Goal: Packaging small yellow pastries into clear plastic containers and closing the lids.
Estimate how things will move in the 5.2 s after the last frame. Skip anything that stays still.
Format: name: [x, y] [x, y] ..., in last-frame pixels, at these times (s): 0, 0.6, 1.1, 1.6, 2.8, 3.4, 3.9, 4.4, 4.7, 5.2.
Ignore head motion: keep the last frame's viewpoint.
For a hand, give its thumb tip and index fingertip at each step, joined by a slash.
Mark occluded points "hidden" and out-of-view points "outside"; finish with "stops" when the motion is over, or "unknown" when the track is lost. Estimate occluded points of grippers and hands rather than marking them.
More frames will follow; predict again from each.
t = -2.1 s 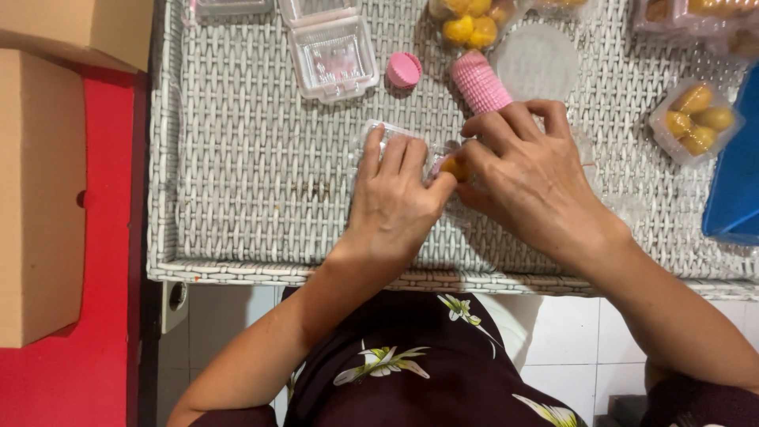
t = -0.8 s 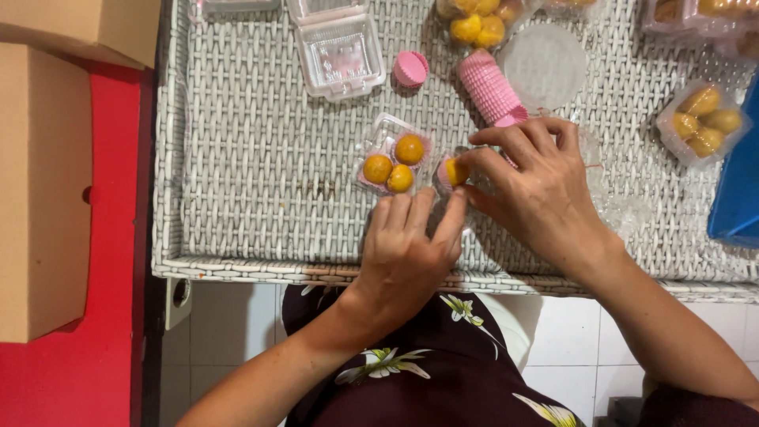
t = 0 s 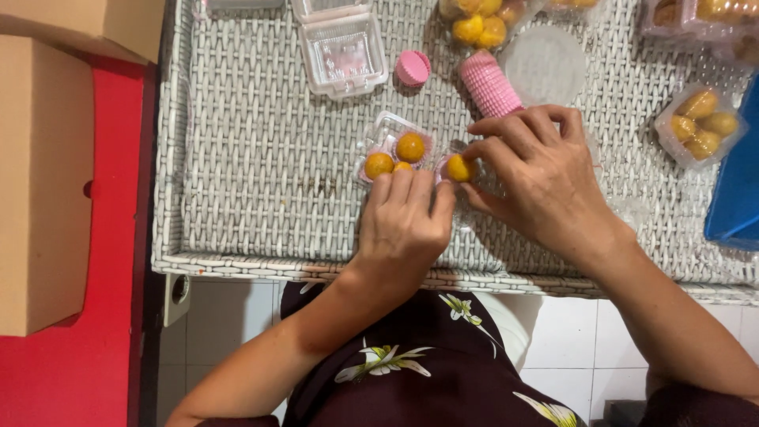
clear plastic clamshell container: [429, 168] [433, 168] [430, 168] [429, 167] [404, 178] stops
yellow pastry in pink paper cup: [459, 168] [461, 169] [454, 165] [450, 166] [423, 190] stops
yellow pastry in pink paper cup: [410, 146] [410, 146] [410, 146] [410, 146] [410, 152] [407, 152] [416, 144] [428, 225] [434, 219] [421, 211]
left hand: [437, 178]/[442, 182] [429, 178]/[438, 170] [431, 170]/[434, 176] [421, 210]/[440, 200] [383, 204]/[378, 185] [393, 213]/[389, 203] [395, 215]/[392, 201] [384, 217]/[392, 210] [400, 227]/[395, 215] [382, 215]/[390, 203]
right hand: [454, 179]/[470, 149] [462, 195]/[471, 153] [448, 178]/[467, 153] [441, 185]/[456, 145] [428, 182]/[399, 126] [415, 172]/[414, 146] [419, 170]/[422, 136] [434, 251]/[424, 219] [441, 247]/[434, 206] [423, 241]/[422, 201]

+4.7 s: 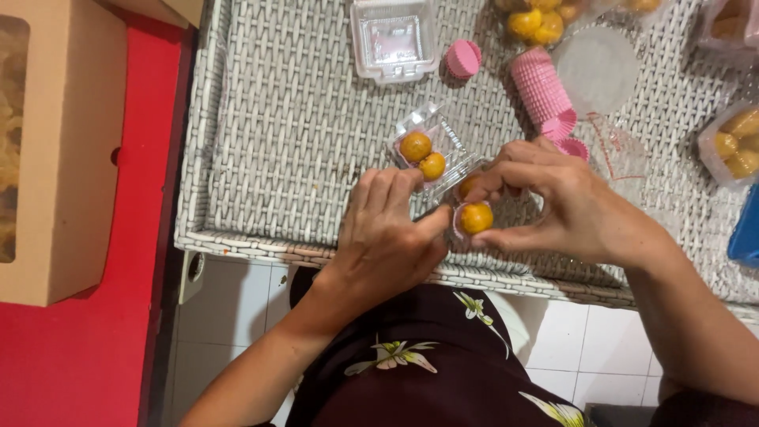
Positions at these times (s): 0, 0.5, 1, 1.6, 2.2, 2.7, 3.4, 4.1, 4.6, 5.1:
yellow pastry in pink paper cup: [476, 217] [459, 208] [450, 198] [453, 195] [454, 192] [447, 197] stops
yellow pastry in pink paper cup: [432, 166] [432, 166] [432, 166] [432, 166] [432, 166] [432, 166] [423, 151] [423, 159] [437, 155] [437, 168]
left hand: [443, 223]/[436, 211] [423, 210]/[435, 198] [439, 216]/[433, 196] [469, 214]/[434, 168] [451, 198]/[448, 159] [445, 202]/[415, 178] [417, 182]/[395, 160] [411, 177]/[399, 154] [404, 180]/[404, 158] [414, 178]/[436, 148]
right hand: [482, 246]/[476, 204] [460, 238]/[461, 198] [447, 214]/[461, 187] [488, 213]/[497, 177] [482, 192]/[487, 173] [478, 190]/[484, 155] [427, 185]/[437, 143] [425, 184]/[437, 155] [442, 167]/[452, 135] [434, 208]/[456, 153]

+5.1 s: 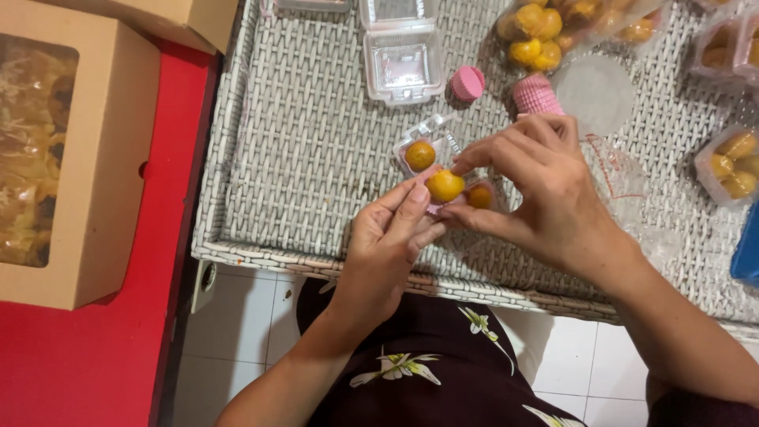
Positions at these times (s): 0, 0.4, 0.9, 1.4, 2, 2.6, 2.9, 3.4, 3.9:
yellow pastry in pink paper cup: [445, 185] [448, 185] [442, 187] [463, 200] [473, 235] stops
left hand: [423, 194]/[443, 166] [431, 193]/[453, 169] [422, 190]/[449, 164] [445, 201]/[472, 186] [453, 246]/[450, 224] [454, 245]/[451, 238] [455, 250]/[447, 247] [465, 254]/[449, 247] [466, 255]/[447, 249]
right hand: [441, 222]/[463, 171] [441, 210]/[463, 176] [440, 213]/[446, 173] [455, 220]/[468, 187] [474, 248]/[473, 225] [477, 250]/[475, 222] [477, 253]/[475, 230] [473, 240]/[483, 227] [470, 248]/[485, 233]

